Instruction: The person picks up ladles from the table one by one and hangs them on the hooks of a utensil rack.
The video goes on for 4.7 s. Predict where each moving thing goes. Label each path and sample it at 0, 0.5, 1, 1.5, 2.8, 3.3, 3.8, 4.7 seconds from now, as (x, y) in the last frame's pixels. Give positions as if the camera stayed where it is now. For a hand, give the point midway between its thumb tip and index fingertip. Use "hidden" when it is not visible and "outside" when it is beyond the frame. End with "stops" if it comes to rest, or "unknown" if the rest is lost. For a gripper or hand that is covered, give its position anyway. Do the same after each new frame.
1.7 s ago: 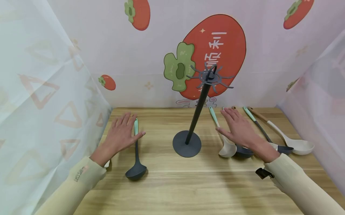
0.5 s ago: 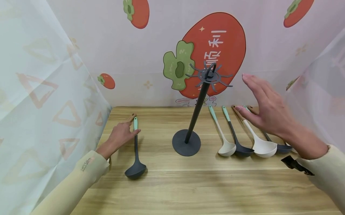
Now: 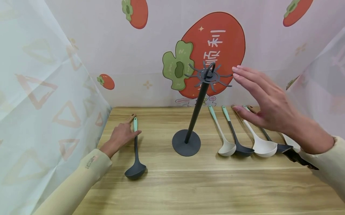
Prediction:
dark gray ladle with mint handle: (136, 153) (136, 153) (136, 153) (136, 153) (137, 152) (136, 150) (138, 149) (139, 143)
left hand: (134, 123) (133, 136) (134, 136) (134, 136) (135, 133) (136, 134) (139, 131) (143, 127)
right hand: (232, 93) (220, 97) (215, 97) (210, 95) stops

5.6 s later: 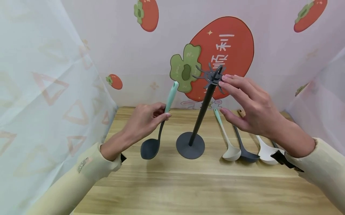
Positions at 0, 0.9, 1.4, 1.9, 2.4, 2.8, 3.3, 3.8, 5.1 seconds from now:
dark gray ladle with mint handle: (162, 124) (170, 113) (170, 114) (174, 117) (177, 117) (181, 117) (190, 115) stops
left hand: (168, 116) (178, 105) (180, 107) (183, 108) (185, 111) (187, 111) (184, 112) (171, 114) (133, 110)
right hand: (219, 98) (217, 98) (216, 97) (215, 97) (212, 98) (211, 99) (213, 98) (215, 97) (219, 97)

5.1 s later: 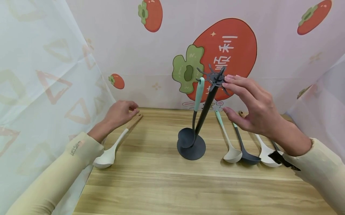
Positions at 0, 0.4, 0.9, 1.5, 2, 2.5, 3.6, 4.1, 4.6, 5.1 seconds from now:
white ladle with wooden handle: (117, 143) (117, 143) (117, 143) (117, 143) (118, 142) (117, 141) (118, 141) (118, 140) (122, 136) (126, 128)
left hand: (135, 110) (128, 112) (126, 117) (125, 124) (126, 125) (126, 127) (126, 128) (126, 128) (130, 125) (134, 116)

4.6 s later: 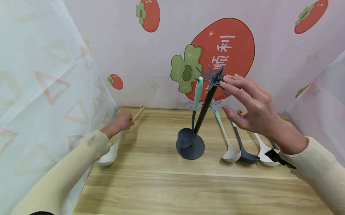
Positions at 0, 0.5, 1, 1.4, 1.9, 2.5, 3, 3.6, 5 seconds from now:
white ladle with wooden handle: (121, 136) (124, 128) (130, 121) (134, 115) (145, 109) (155, 104) (160, 101) (168, 100) (177, 103)
left hand: (129, 125) (133, 117) (137, 110) (142, 105) (151, 99) (159, 96) (166, 94) (175, 94) (184, 100)

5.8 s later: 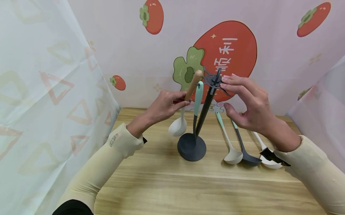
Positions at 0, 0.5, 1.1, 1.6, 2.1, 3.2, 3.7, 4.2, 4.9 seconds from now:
white ladle with wooden handle: (184, 106) (188, 108) (191, 109) (178, 109) stops
left hand: (188, 102) (191, 103) (191, 104) (185, 96) (183, 94) (179, 84) (177, 84) (178, 81) (181, 82)
right hand: (222, 95) (222, 95) (224, 96) (224, 95) (222, 95) (215, 95) (214, 94) (218, 91) (237, 81)

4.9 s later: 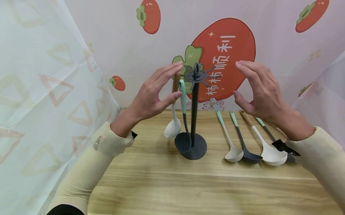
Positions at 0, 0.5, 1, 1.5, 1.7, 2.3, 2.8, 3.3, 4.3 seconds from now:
left hand: (179, 81) (183, 83) (185, 84) (187, 85) (188, 85) (189, 84) (192, 84) (195, 84) (198, 84)
right hand: (234, 79) (237, 79) (235, 86) (230, 98) (230, 102) (227, 112) (222, 117) (222, 121) (220, 125)

